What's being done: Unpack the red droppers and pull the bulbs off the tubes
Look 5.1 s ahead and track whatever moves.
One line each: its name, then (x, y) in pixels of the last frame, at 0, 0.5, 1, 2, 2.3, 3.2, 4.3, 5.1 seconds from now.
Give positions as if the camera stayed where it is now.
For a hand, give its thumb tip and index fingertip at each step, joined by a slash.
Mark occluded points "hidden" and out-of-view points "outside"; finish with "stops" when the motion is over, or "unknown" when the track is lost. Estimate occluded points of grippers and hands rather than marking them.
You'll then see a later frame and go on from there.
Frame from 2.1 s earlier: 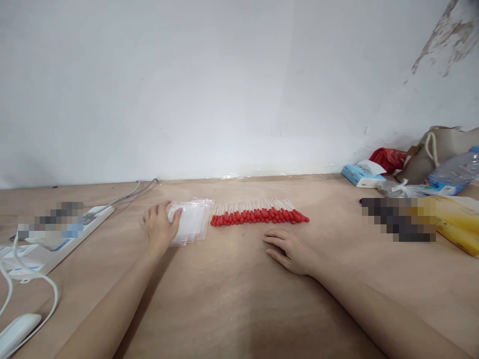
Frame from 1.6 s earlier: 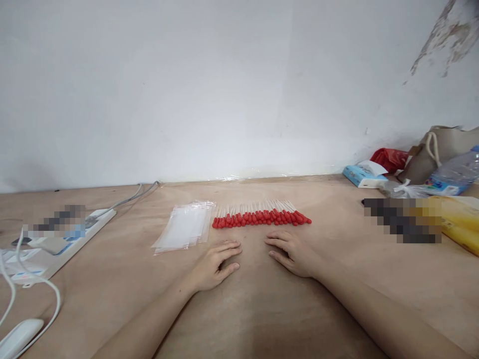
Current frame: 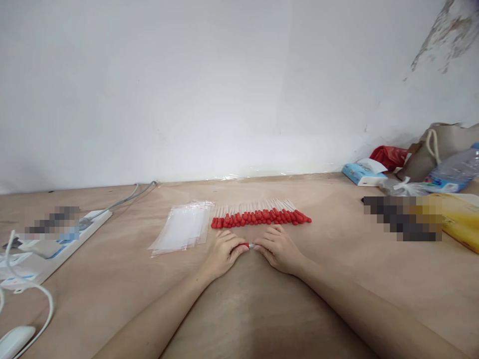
red dropper bulb: (244, 245) (245, 249) (228, 243) hidden hidden hidden hidden (217, 238)
clear dropper tube: (257, 245) (258, 250) (265, 238) hidden hidden hidden hidden hidden
red dropper bulb: hidden hidden hidden hidden hidden (245, 243) (245, 250) (210, 234)
left hand: (247, 248)/(248, 246) (245, 249)/(245, 255) (229, 243)/(232, 245) (225, 228)/(220, 225) (233, 217)/(223, 222) (247, 247)/(247, 240) (245, 252)/(247, 253) (211, 237)/(207, 234)
right hand: (257, 246)/(254, 246) (259, 250)/(257, 252) (270, 240)/(263, 239) (255, 253)/(258, 239) (261, 246)/(264, 235) (261, 246)/(256, 240) (266, 251)/(269, 254) (274, 237)/(270, 238)

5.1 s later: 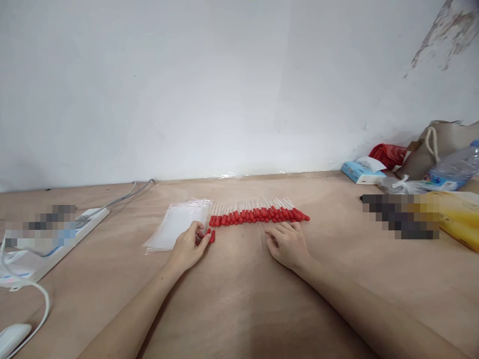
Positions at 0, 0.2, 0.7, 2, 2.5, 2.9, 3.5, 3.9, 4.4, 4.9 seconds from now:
red dropper bulb: hidden hidden (218, 223) (249, 242) (249, 247) (216, 229) (208, 230) (207, 231) stops
clear dropper tube: hidden hidden (221, 210) (262, 243) (262, 249) (271, 231) (265, 236) hidden hidden hidden
red dropper bulb: hidden hidden hidden hidden hidden hidden hidden (220, 222) (223, 212) (243, 241)
clear dropper tube: hidden hidden hidden hidden hidden hidden hidden (223, 209) (228, 199) (257, 244)
left hand: (209, 235)/(205, 232) (210, 231)/(205, 229) (227, 225)/(223, 222) (251, 243)/(253, 241) (248, 246)/(249, 249) (213, 232)/(218, 227) (208, 232)/(204, 227) (226, 225)/(225, 219) (223, 216)/(225, 213) (237, 244)/(244, 240)
right hand: (271, 235)/(268, 236) (265, 239)/(264, 238) (258, 246)/(260, 237) (262, 244)/(259, 243) (263, 248)/(260, 249) (280, 235)/(272, 231) (269, 236)/(266, 233) (261, 242)/(263, 236) (268, 234)/(263, 229) (263, 246)/(256, 229)

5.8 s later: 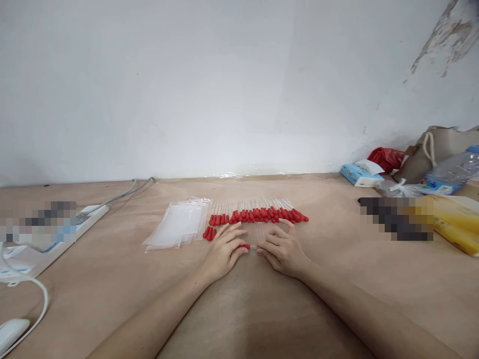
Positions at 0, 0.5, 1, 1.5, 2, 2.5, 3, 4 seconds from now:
red dropper bulb: (245, 246) (245, 252) (242, 252) (200, 220) (201, 223) (201, 227) (202, 231) (202, 231)
clear dropper tube: (259, 248) (259, 252) (258, 251) (270, 228) hidden hidden hidden hidden
red dropper bulb: hidden hidden hidden hidden hidden (217, 219) (232, 232) (247, 250)
clear dropper tube: hidden hidden hidden hidden hidden (221, 207) (249, 230) (260, 251)
left hand: (246, 248)/(249, 248) (247, 252)/(246, 258) (240, 251)/(242, 254) (201, 223)/(201, 216) (210, 224)/(206, 219) (222, 220)/(218, 221) (227, 234)/(230, 233) (248, 251)/(246, 253)
right hand: (260, 247)/(259, 247) (263, 251)/(262, 252) (268, 249)/(266, 251) (278, 232)/(274, 231) (266, 241)/(267, 238) (272, 237)/(264, 226) (267, 241)/(269, 214) (264, 249)/(259, 249)

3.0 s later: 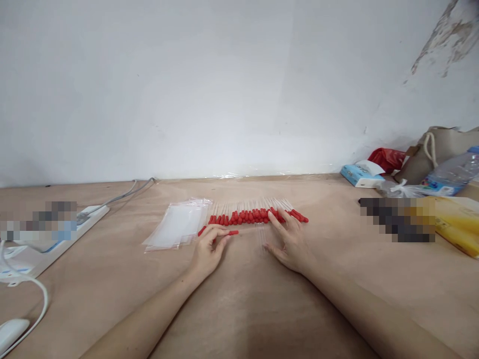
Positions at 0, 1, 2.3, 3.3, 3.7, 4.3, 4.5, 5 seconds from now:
red dropper bulb: (232, 232) (246, 251) (201, 225) hidden hidden hidden hidden hidden
clear dropper tube: (249, 230) (260, 251) (263, 239) hidden hidden hidden hidden hidden
red dropper bulb: hidden hidden hidden (233, 230) (247, 241) (249, 250) (247, 250) (200, 220)
clear dropper tube: hidden hidden hidden (251, 227) (263, 242) (262, 250) (261, 249) (273, 227)
left hand: (227, 235)/(230, 234) (248, 252)/(246, 254) (202, 225)/(199, 221) (227, 232)/(226, 232) (243, 243)/(243, 241) (248, 249)/(250, 253) (241, 246)/(245, 251) (199, 224)/(201, 214)
right hand: (267, 242)/(268, 215) (264, 250)/(259, 250) (266, 244)/(266, 239) (266, 247)/(269, 216) (267, 243)/(262, 241) (267, 249)/(265, 251) (271, 246)/(270, 249) (279, 230)/(274, 230)

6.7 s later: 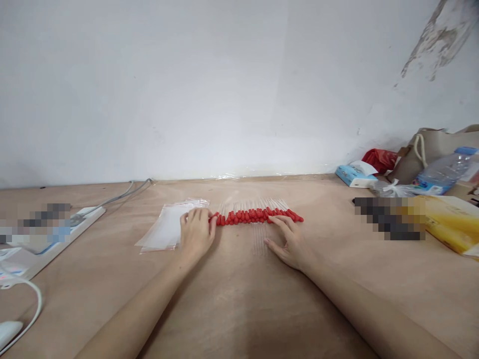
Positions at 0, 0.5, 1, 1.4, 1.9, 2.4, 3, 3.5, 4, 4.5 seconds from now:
red dropper bulb: (214, 215) (239, 241) (241, 252) (209, 219) (195, 217) hidden hidden hidden hidden hidden
clear dropper tube: (228, 201) (254, 244) (255, 253) (257, 229) (250, 240) hidden hidden hidden hidden hidden
red dropper bulb: hidden hidden hidden hidden hidden hidden (223, 218) (225, 231) (236, 249) (238, 257)
clear dropper tube: hidden hidden hidden hidden hidden hidden (225, 207) (240, 218) (252, 250) (251, 256)
left hand: (214, 219)/(212, 220) (240, 244)/(241, 241) (239, 251)/(239, 254) (206, 220)/(211, 212) (198, 219)/(194, 216) (210, 226)/(203, 223) (229, 218)/(225, 220) (220, 237)/(220, 237) (232, 255)/(237, 242) (235, 257)/(235, 260)
right hand: (269, 240)/(269, 220) (259, 246)/(253, 242) (264, 252)/(262, 254) (266, 234)/(259, 232) (247, 243)/(249, 241) (242, 252)/(247, 241) (267, 230)/(267, 234) (263, 236)/(261, 221) (253, 251)/(248, 248) (254, 257)/(255, 257)

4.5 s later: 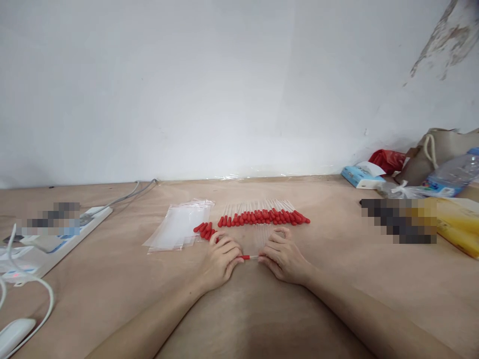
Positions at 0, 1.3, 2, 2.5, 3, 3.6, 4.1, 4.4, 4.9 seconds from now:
red dropper bulb: (245, 257) (191, 221) hidden hidden hidden hidden hidden hidden hidden
clear dropper tube: (258, 257) (255, 235) hidden hidden hidden hidden hidden hidden hidden
red dropper bulb: hidden hidden hidden (229, 217) (240, 243) (246, 250) (245, 254) (244, 255) (229, 238)
clear dropper tube: hidden hidden hidden (233, 206) (257, 243) (259, 250) (258, 254) (258, 255) (263, 238)
left hand: (242, 257)/(242, 261) (191, 225)/(187, 218) (214, 227)/(213, 225) (237, 214)/(231, 220) (236, 246)/(237, 247) (245, 251)/(247, 249) (243, 253)/(242, 258) (242, 252)/(242, 258) (227, 240)/(231, 236)
right hand: (261, 258)/(262, 258) (257, 234)/(254, 235) (245, 251)/(253, 240) (269, 231)/(269, 233) (265, 248)/(261, 228) (263, 249)/(259, 250) (264, 251)/(266, 256) (265, 252)/(271, 260) (273, 239)/(270, 240)

